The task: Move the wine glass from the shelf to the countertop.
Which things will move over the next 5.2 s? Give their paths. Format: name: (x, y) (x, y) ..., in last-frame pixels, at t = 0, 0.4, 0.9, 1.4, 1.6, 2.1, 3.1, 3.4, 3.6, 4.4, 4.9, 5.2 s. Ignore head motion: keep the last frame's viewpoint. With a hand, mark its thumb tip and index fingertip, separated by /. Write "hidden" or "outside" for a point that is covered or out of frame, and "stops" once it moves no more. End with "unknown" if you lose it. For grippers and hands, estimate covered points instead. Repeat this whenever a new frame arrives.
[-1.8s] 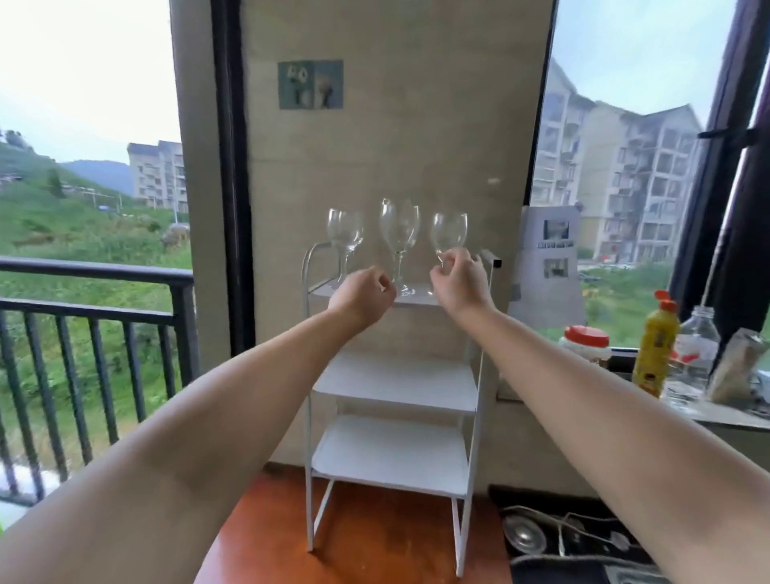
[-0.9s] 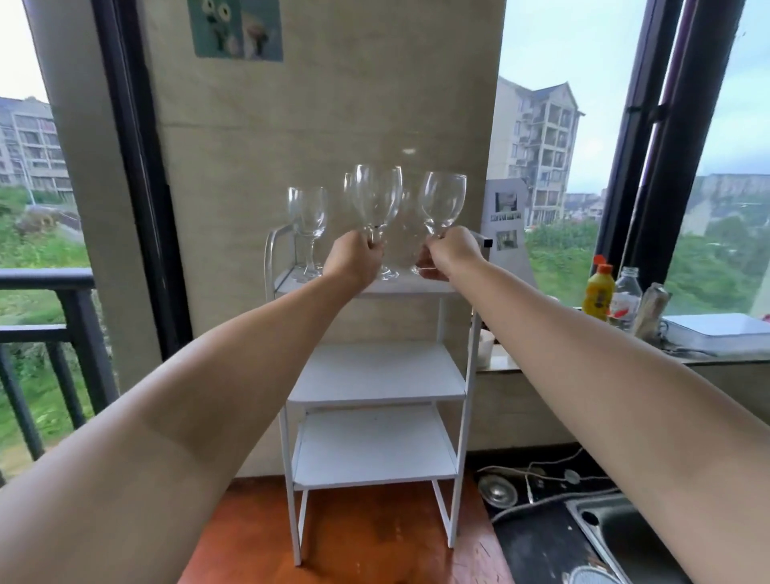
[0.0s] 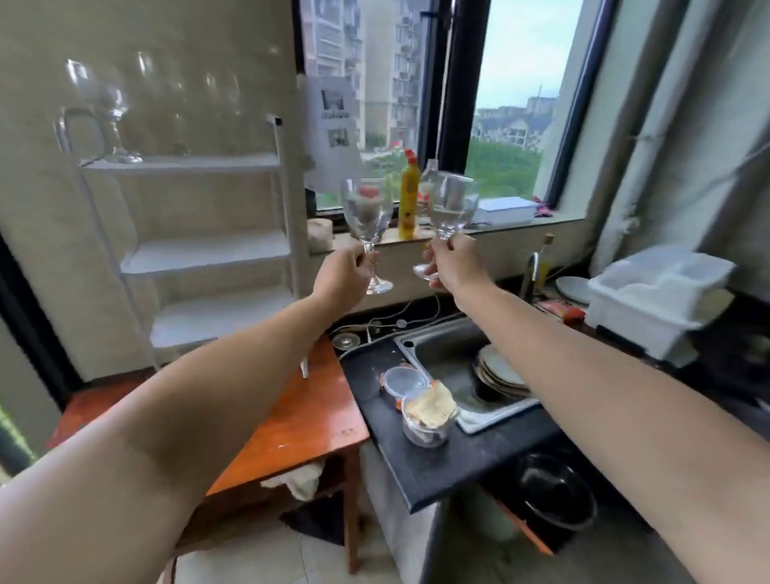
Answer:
clear wine glass: (368, 224) (572, 345) outside outside outside outside outside outside outside outside stops
clear wine glass: (449, 217) (677, 367) outside outside outside outside outside outside outside outside stops
left hand: (372, 254)/(370, 272) (564, 373)/(552, 391) (753, 465)/(734, 483) outside outside outside outside outside outside outside outside outside
right hand: (436, 242)/(428, 253) (649, 389)/(634, 399) outside outside outside outside outside outside outside outside outside outside

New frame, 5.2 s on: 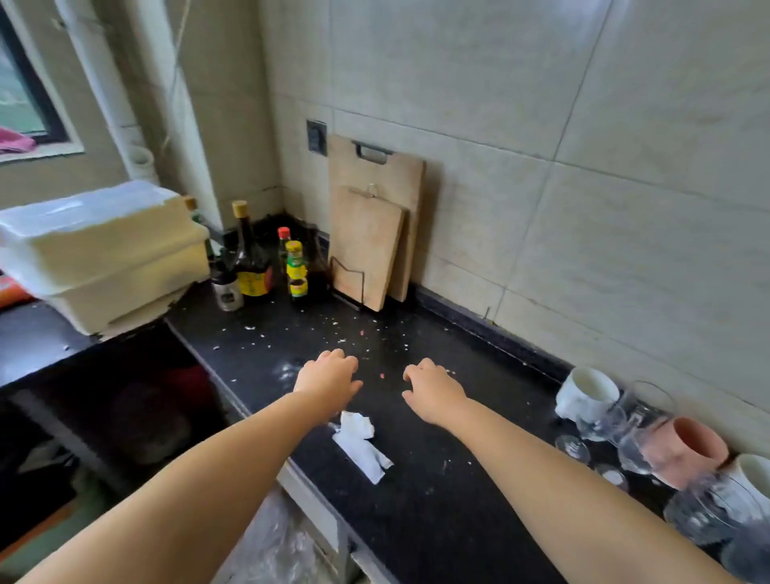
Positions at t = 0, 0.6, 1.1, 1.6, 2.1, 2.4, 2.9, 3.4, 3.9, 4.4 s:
left hand: (360, 374)/(353, 364) outside unknown
right hand: (404, 386)/(407, 375) outside outside unknown

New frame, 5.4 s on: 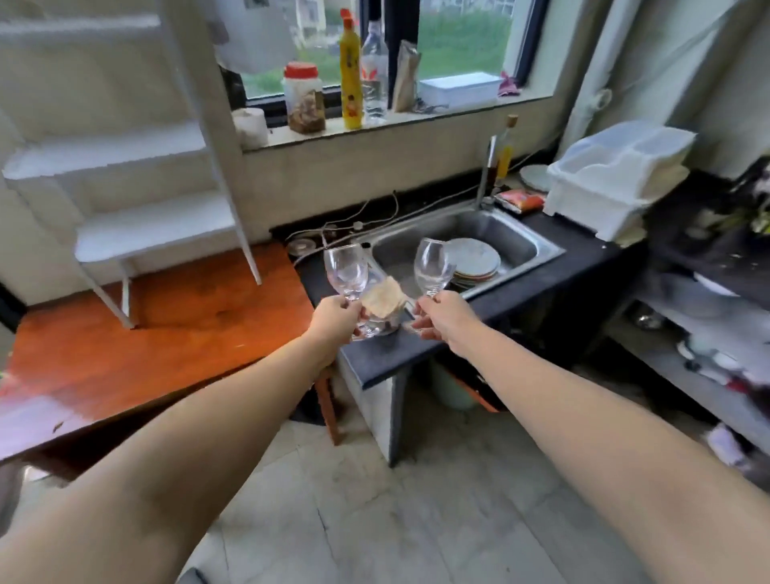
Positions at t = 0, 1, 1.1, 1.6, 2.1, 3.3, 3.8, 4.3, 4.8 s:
clear wine glass: (349, 279) outside outside outside outside outside outside outside outside
clear wine glass: (433, 276) outside outside outside outside outside outside outside outside
left hand: (355, 303)/(360, 319) outside outside outside outside outside outside outside outside
right hand: (422, 300)/(418, 310) outside outside outside outside outside outside outside outside

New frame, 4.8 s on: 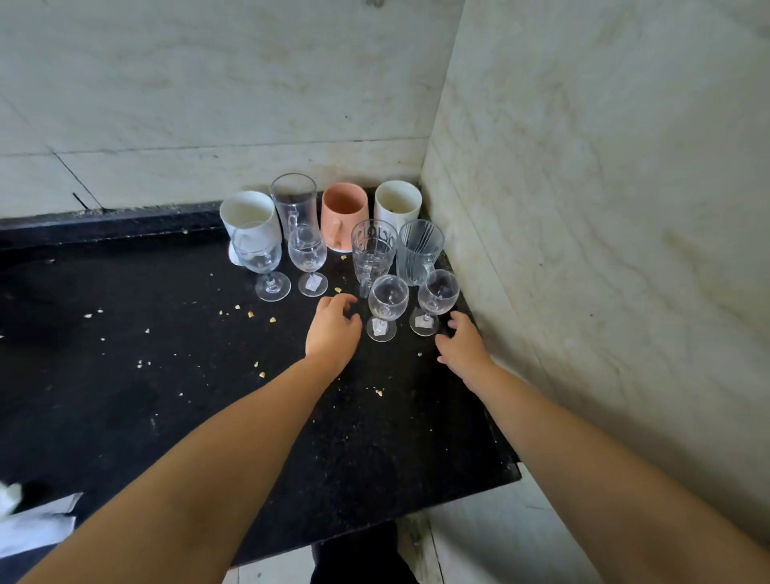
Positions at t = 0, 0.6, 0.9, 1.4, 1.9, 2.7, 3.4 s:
left hand: (354, 314)/(353, 297) (300, 289)/(302, 296) (173, 375)/(180, 365) outside unknown
right hand: (436, 335)/(449, 313) (401, 274)/(398, 276) (292, 315)/(295, 303) outside unknown

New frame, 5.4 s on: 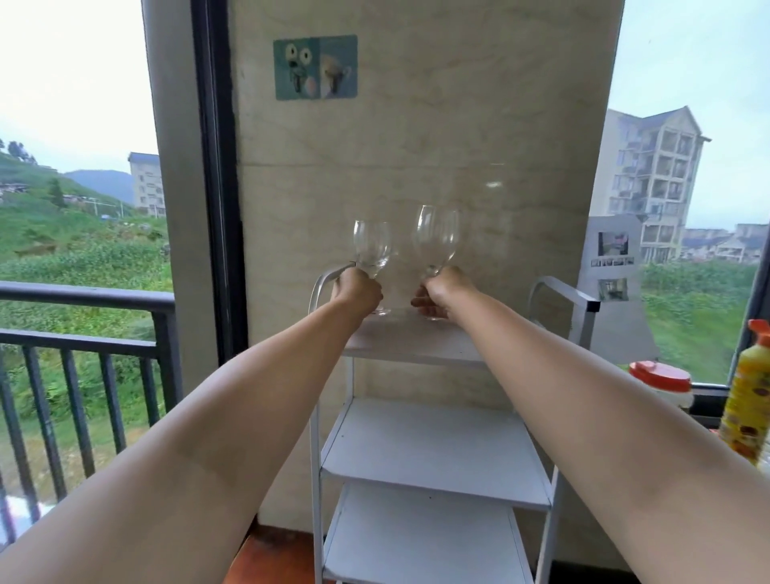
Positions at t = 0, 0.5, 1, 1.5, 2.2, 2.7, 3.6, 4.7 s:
clear wine glass: (372, 254) (376, 238) (292, 392) outside hidden hidden hidden hidden
large clear wine glass: (437, 248) (462, 229) (503, 348) outside hidden hidden hidden hidden
left hand: (375, 285)/(375, 292) (373, 274)/(389, 284) (300, 446)/(333, 459) outside unknown
right hand: (427, 276)/(416, 280) (445, 268)/(436, 283) (469, 413)/(451, 462) outside unknown

